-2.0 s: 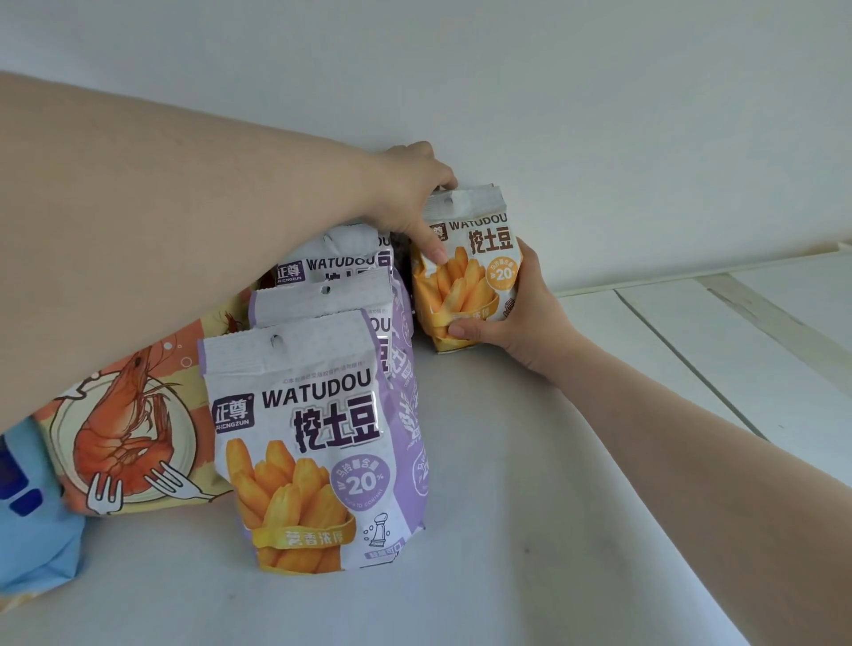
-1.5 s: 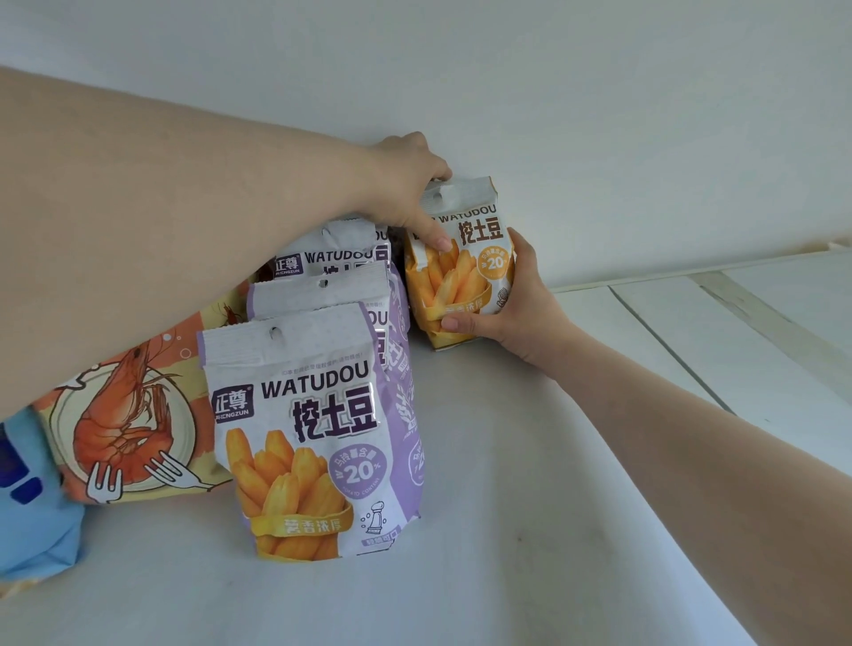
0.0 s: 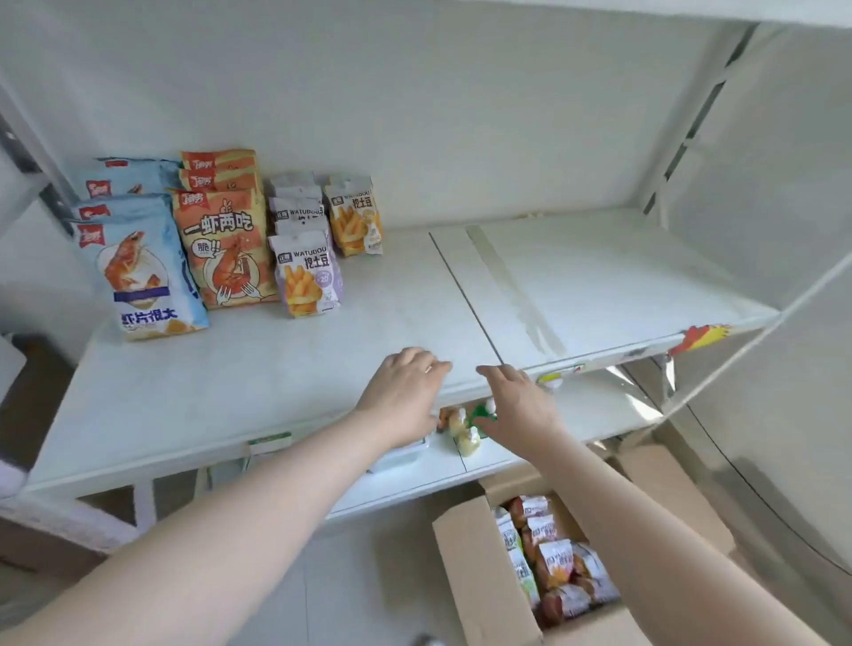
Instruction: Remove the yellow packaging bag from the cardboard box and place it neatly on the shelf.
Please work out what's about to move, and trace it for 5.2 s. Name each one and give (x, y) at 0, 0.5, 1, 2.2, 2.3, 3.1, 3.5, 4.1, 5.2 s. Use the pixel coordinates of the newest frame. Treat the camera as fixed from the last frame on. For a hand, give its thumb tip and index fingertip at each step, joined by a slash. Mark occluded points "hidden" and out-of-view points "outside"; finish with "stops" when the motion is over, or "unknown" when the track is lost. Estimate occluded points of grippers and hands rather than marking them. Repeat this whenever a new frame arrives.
yellow Watudou snack bag: (590, 565) (590, 565) (590, 565) (590, 565) (590, 565) (590, 541) (580, 527) (581, 514) (669, 502)
yellow Watudou snack bag: (602, 589) (602, 589) (602, 589) (602, 589) (602, 589) (599, 576) (587, 567) (592, 567) (776, 561)
left hand: (438, 410)/(450, 360) outside/(589, 624) outside (609, 544)/(590, 532) (606, 552)/(587, 540) (589, 537)/(575, 525) (577, 524)/(565, 519) (578, 512)/(567, 506) (682, 503)/(650, 494)
right hand: (476, 411)/(479, 363) outside outside (630, 566)/(633, 549) (625, 570)/(630, 554) (609, 566)/(620, 564) (596, 564)/(601, 555) (598, 567)/(602, 559) (801, 586)/(807, 566)

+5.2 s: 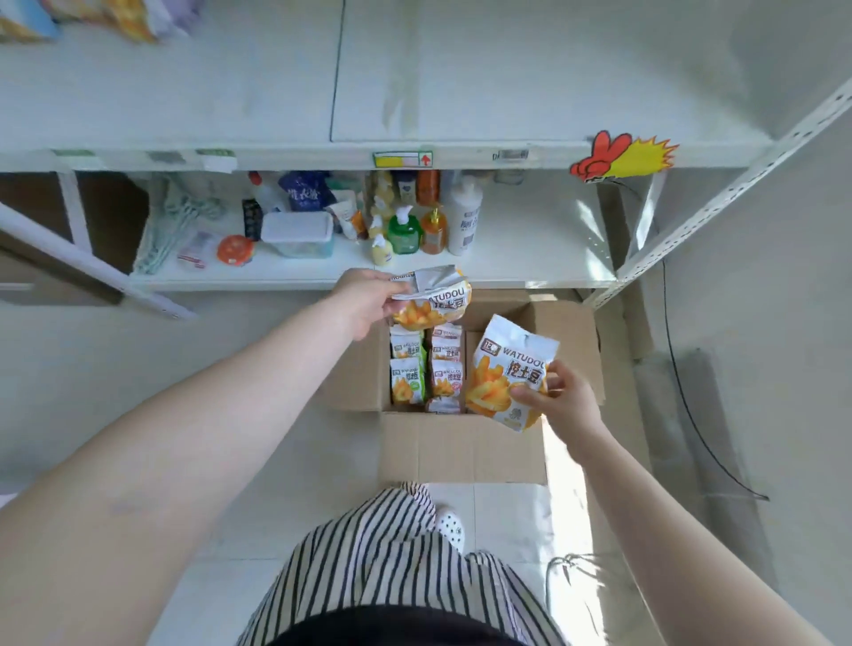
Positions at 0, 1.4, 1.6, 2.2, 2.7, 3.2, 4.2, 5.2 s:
yellow Watudou snack bag: (429, 297) outside outside outside outside outside outside outside
yellow Watudou snack bag: (510, 373) (70, 125) (61, 68) (94, 19) (57, 28) (50, 37) (38, 18) (105, 5)
left hand: (414, 290)/(402, 281) outside outside outside outside outside (75, 7)/outside (151, 20)/outside
right hand: (512, 395)/(530, 382) (142, 166)/(182, 150) (135, 112)/(169, 95) (154, 70)/(183, 60) (130, 80)/(144, 44) (108, 107)/(140, 47) (117, 94)/(146, 19) (181, 98)/(218, 23)

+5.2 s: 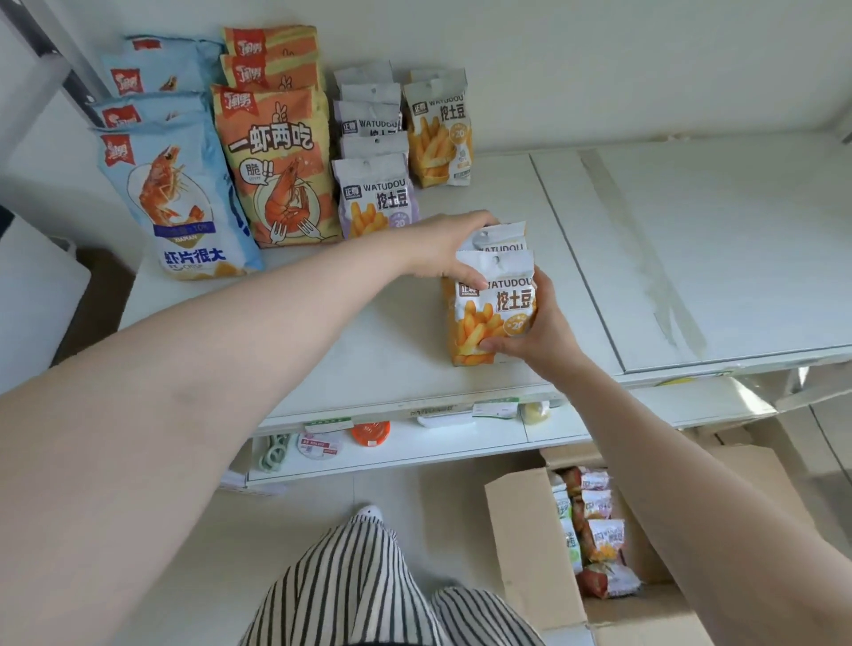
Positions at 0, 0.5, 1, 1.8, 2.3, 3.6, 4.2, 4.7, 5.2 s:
yellow Watudou snack bag: (495, 242) (486, 172) (455, 132) (448, 129) (448, 129) (462, 138) hidden hidden hidden
yellow Watudou snack bag: (490, 306) (484, 230) (450, 189) (447, 186) (446, 185) (444, 188) (444, 188) hidden hidden
left hand: (485, 291)/(495, 235) (483, 204)/(483, 144) (444, 179)/(451, 98) (442, 177)/(445, 104) (439, 179)/(450, 96) (490, 464)/(502, 405) outside outside outside
right hand: (484, 353)/(519, 270) (479, 265)/(499, 199) (441, 221)/(468, 157) (435, 221)/(468, 175) (430, 221)/(470, 171) (556, 468)/(559, 402) outside outside outside

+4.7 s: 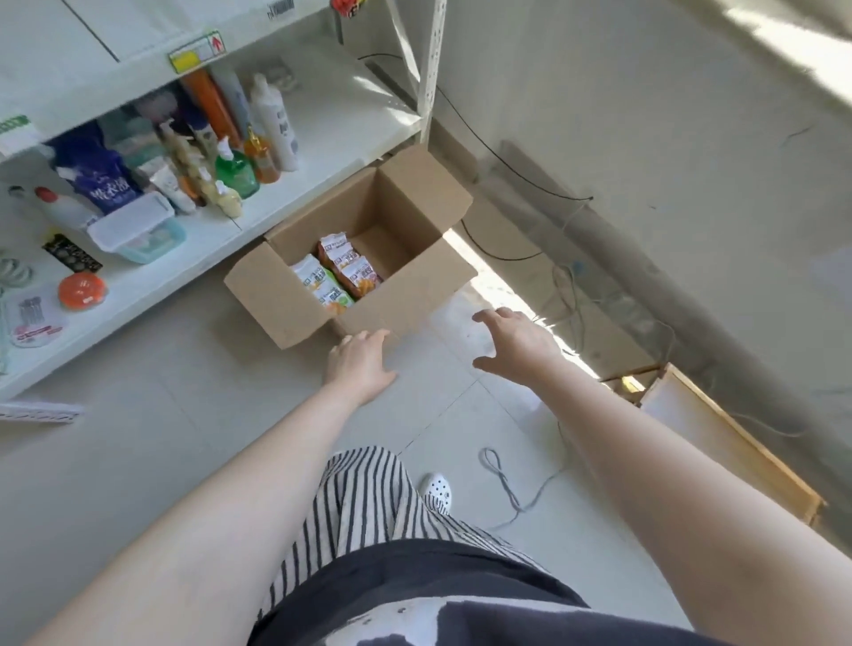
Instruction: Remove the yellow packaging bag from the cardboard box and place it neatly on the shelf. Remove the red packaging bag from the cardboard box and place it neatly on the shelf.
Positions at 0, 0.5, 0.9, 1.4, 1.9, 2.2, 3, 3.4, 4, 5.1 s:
red Watudou snack bag: (343, 257) (343, 257) (343, 257) (343, 257) (343, 257) (343, 259) (332, 222) (325, 161) (335, 229) outside
red Watudou snack bag: (358, 276) (358, 276) (358, 276) (358, 276) (358, 276) (360, 277) (369, 217) (375, 134) (409, 176) (113, 338)
left hand: (396, 367)/(385, 328) (410, 271)/(395, 245) (372, 216)/(353, 200) (349, 235)/(332, 226) (344, 257)/(326, 258) (339, 255)/(331, 260) (324, 218)/(319, 222) (313, 151)/(309, 152) (312, 219)/(301, 222) outside
right hand: (474, 356)/(477, 311) (473, 248)/(471, 213) (431, 184)/(424, 156) (388, 217)/(384, 204) (367, 266)/(370, 255) (361, 275)/(365, 266) (371, 219)/(375, 214) (372, 119)/(378, 130) (409, 180)/(406, 180) (115, 350)/(121, 328)

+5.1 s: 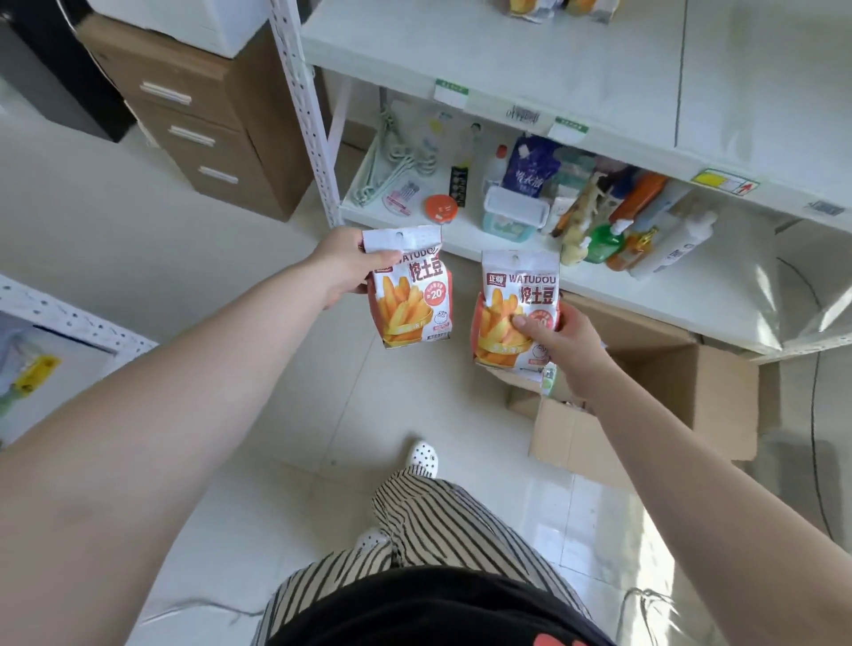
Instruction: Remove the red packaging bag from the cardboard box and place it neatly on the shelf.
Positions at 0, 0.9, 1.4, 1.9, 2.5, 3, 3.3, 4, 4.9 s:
red Watudou snack bag: (409, 286) outside outside outside outside outside outside outside outside
red Watudou snack bag: (516, 312) outside outside outside outside outside outside outside outside
left hand: (399, 252)/(396, 245) outside outside outside outside outside outside (665, 9)/outside outside
right hand: (511, 320)/(519, 307) (557, 43)/(570, 57) (608, 25)/(623, 10) (579, 31)/(605, 3) (561, 66)/(593, 18) (561, 48)/(595, 5) (577, 52)/(616, 8) (617, 80)/(663, 34) (655, 24)/outside

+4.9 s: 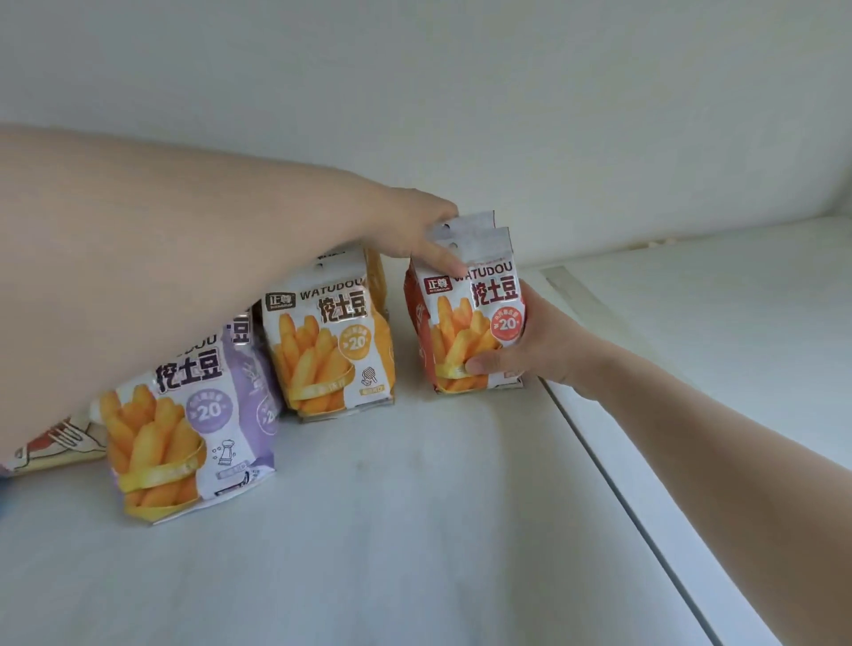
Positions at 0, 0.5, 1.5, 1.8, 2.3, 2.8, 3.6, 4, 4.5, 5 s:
red Watudou snack bag: (463, 225) (423, 195) (416, 187) (415, 187) (410, 187) (390, 170) hidden hidden hidden hidden
red Watudou snack bag: (469, 312) (427, 260) (412, 250) (410, 250) (407, 250) (412, 320) (412, 320) (412, 320) hidden hidden
left hand: (468, 274)/(451, 244) (427, 234)/(419, 200) (417, 225)/(420, 161) (417, 228)/(419, 166) (410, 220)/(412, 157) (473, 253)/(482, 206) unknown
right hand: (471, 378)/(470, 292) (420, 315)/(446, 247) (415, 307)/(431, 241) (418, 300)/(432, 246) (413, 300)/(456, 238) (490, 336)/(505, 264) unknown

